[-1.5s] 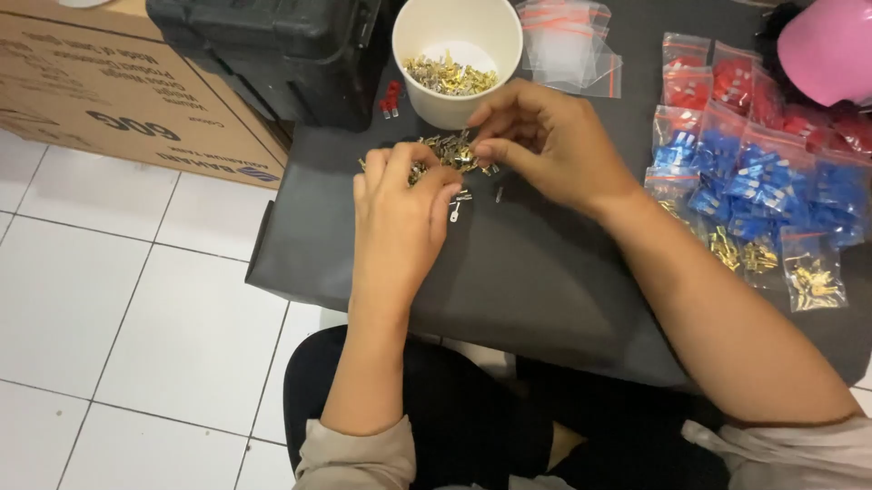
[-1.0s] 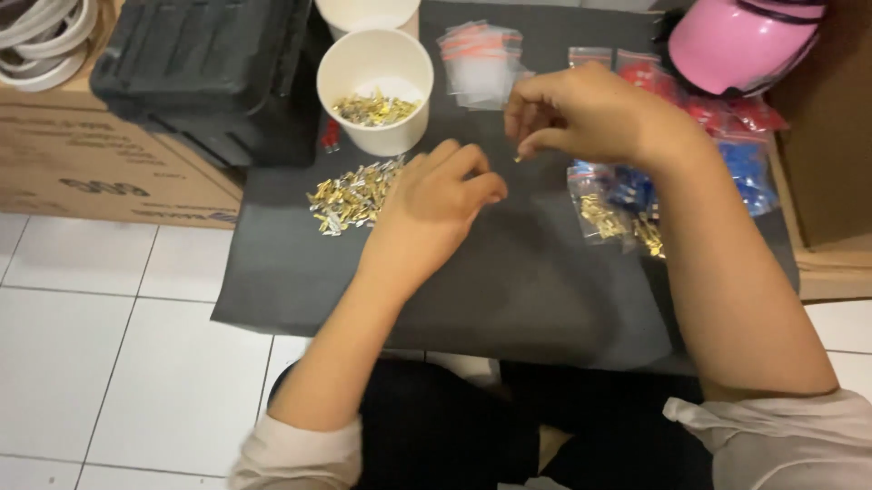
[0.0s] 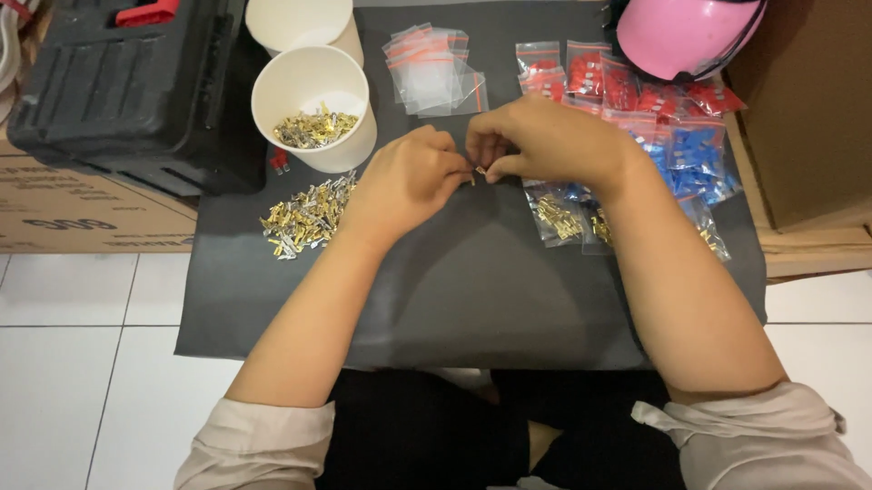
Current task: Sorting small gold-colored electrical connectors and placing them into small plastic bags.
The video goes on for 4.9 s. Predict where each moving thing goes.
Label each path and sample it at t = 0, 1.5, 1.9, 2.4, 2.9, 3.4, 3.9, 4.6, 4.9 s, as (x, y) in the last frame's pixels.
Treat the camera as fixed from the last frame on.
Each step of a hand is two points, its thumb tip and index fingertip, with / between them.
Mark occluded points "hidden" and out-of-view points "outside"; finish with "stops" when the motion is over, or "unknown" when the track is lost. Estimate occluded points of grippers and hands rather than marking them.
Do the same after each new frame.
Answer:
gold connector: hidden hidden hidden hidden hidden hidden (496, 218) (491, 199) (489, 192)
gold connector: hidden hidden hidden hidden hidden hidden (452, 235) (477, 206) (478, 201)
left hand: (465, 180)/(463, 177) (382, 126)/(382, 118) (323, 217)/(322, 210) (343, 226)/(339, 219) (325, 215)/(320, 218) (351, 218)/(348, 238) (458, 248)/(438, 249) (480, 218)/(472, 216) (483, 201)/(471, 204)
right hand: (490, 185)/(480, 167) (467, 178)/(489, 163) (411, 195)/(401, 178) (352, 211)/(355, 204) (355, 206)/(352, 202) (371, 177)/(363, 170) (497, 210)/(495, 209) (498, 206)/(499, 199) (496, 202)/(496, 198)

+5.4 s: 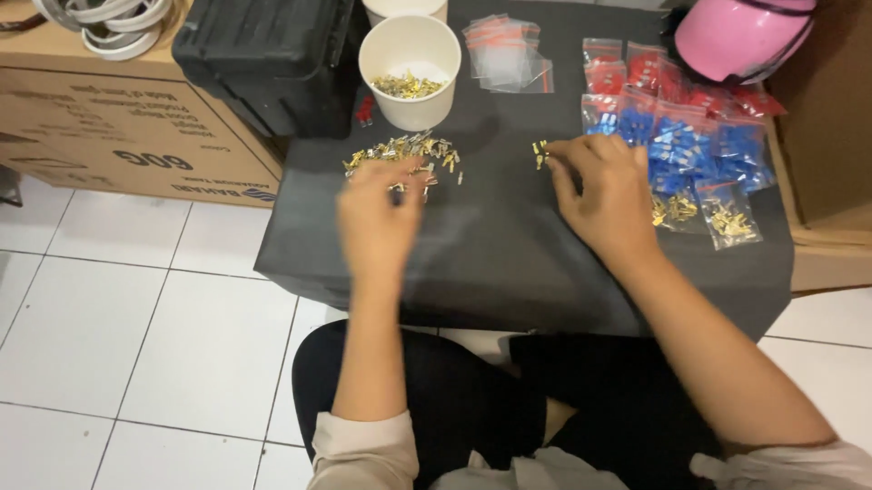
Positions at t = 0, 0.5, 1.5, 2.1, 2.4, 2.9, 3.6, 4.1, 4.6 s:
left hand: (426, 175)/(422, 179) (404, 192)/(394, 186) (389, 170)/(384, 164) (532, 187)/(523, 189) (535, 206)/(531, 192) (550, 214)/(542, 188) (473, 185)/(472, 166) (406, 165)/(406, 155) (407, 167)/(407, 158)
right hand: (551, 163)/(546, 155) (423, 172)/(425, 172) (434, 168)/(439, 162) (553, 174)/(560, 163) (561, 185)/(558, 181) (555, 182)/(551, 177) (521, 176)/(515, 164) (447, 155)/(446, 162) (449, 153)/(435, 134)

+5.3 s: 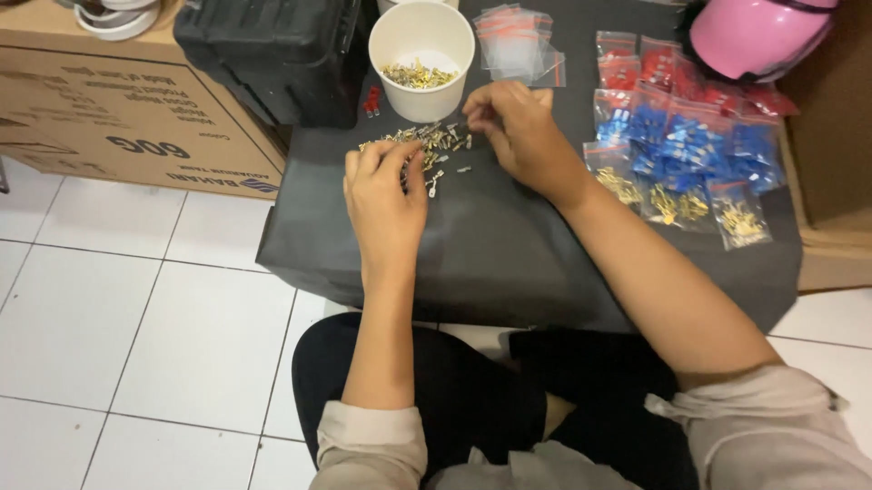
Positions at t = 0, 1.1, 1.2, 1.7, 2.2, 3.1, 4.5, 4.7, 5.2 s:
gold connector: hidden (543, 214) (543, 214) (541, 207) (538, 199) (540, 198) (565, 189) (570, 180) (570, 183)
left hand: (414, 156)/(419, 145) (426, 198)/(427, 172) (425, 200)/(425, 171) (442, 189)/(437, 165) (459, 134)/(459, 130) (479, 126)/(476, 135) (550, 185)/(544, 187) (554, 188)/(550, 189) (560, 185)/(551, 185)
right hand: (480, 119)/(469, 115) (569, 195)/(558, 188) (567, 195)/(559, 188) (547, 206)/(546, 206) (544, 206)/(543, 199) (549, 201)/(555, 198) (577, 192)/(572, 192) (581, 184)/(579, 179) (578, 190)/(582, 188)

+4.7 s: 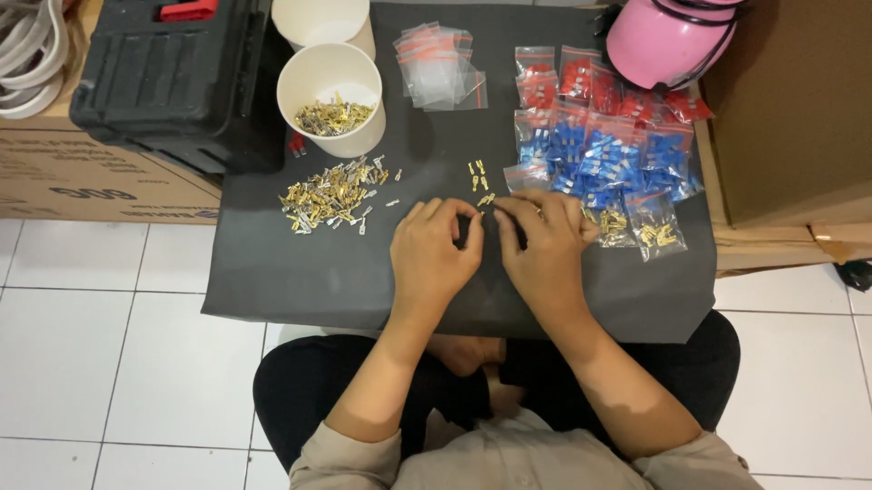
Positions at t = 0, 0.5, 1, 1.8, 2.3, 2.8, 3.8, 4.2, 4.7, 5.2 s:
left hand: (476, 218)/(472, 221) (481, 216)/(472, 216) (460, 213)/(453, 219) (287, 189)/(286, 188) (285, 184)/(280, 187) (283, 189)/(283, 192) (300, 160)/(305, 160) (303, 158)/(302, 154) (456, 219)/(455, 212) (470, 235)/(469, 219)
right hand: (502, 212)/(498, 208) (501, 218)/(502, 217) (488, 213)/(488, 209) (315, 184)/(311, 180) (316, 182)/(305, 179) (322, 181)/(315, 182) (313, 170)/(305, 157) (337, 133)/(334, 126) (501, 222)/(499, 212) (507, 231)/(504, 223)

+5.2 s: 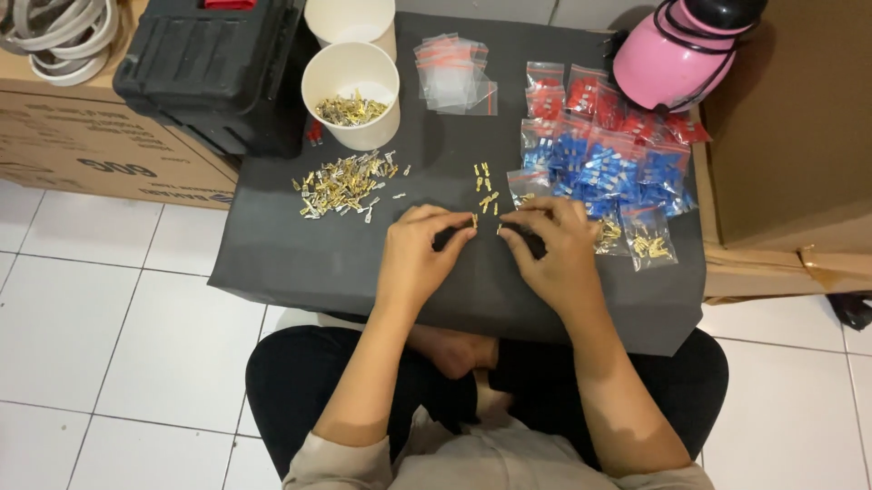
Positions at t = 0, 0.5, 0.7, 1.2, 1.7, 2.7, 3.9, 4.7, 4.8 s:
small clear zip bag: hidden hidden hidden hidden hidden hidden (494, 50) (508, 79) (505, 81)
left hand: (470, 231)/(471, 216) (475, 219)/(477, 208) (472, 211)/(482, 204) (460, 212)/(481, 201) (466, 221)/(484, 223) (491, 68)/(502, 77) (495, 35)/(504, 33) (510, 82)/(497, 76) (513, 86)/(497, 81)
right hand: (506, 230)/(503, 222) (518, 210)/(508, 199) (511, 209)/(498, 197) (516, 210)/(503, 205) (511, 225)/(500, 222) (462, 55)/(459, 61) (531, 68)/(498, 57) (523, 69)/(513, 69) (521, 78)/(510, 79)

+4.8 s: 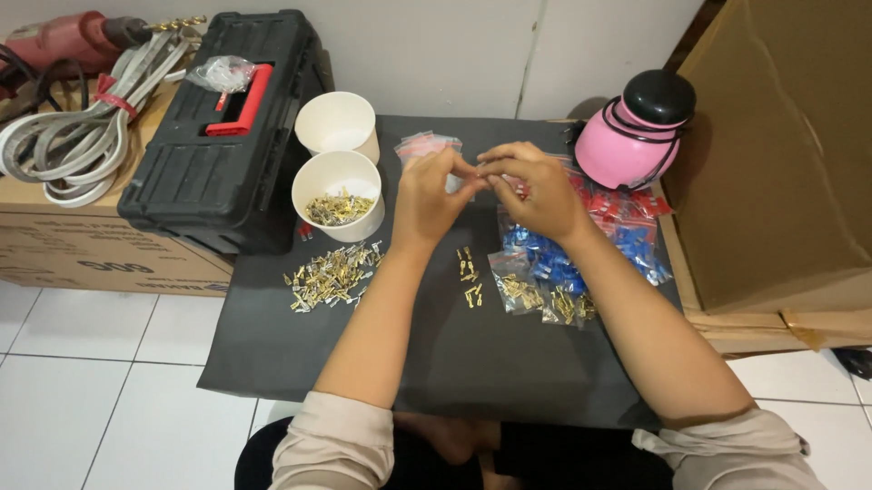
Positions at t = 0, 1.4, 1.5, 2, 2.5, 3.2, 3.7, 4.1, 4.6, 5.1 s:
small clear zip bag: (477, 178) (473, 162) (476, 161) (477, 177) (457, 163) (457, 162) (455, 160) (475, 179) (474, 184) (467, 177)
gold connector: (467, 253) (467, 253) (467, 253) (467, 253) (467, 253) (469, 253) (467, 234) (500, 161) (494, 166) hidden
left hand: (485, 180)/(470, 178) (445, 145)/(446, 150) (480, 159)/(444, 125) (489, 188)/(493, 157) (479, 166)/(468, 137) (479, 164)/(473, 143) (481, 163)/(465, 131) (499, 186)/(494, 156) (506, 190)/(499, 163) (492, 177)/(490, 157)
right hand: (491, 175)/(481, 177) (493, 170)/(502, 143) (498, 166)/(502, 144) (508, 170)/(492, 168) (512, 163)/(513, 152) (470, 246)/(467, 251) (472, 228)/(469, 224) (504, 159)/(509, 160) (499, 161)/(500, 163) (484, 191)/(481, 195)

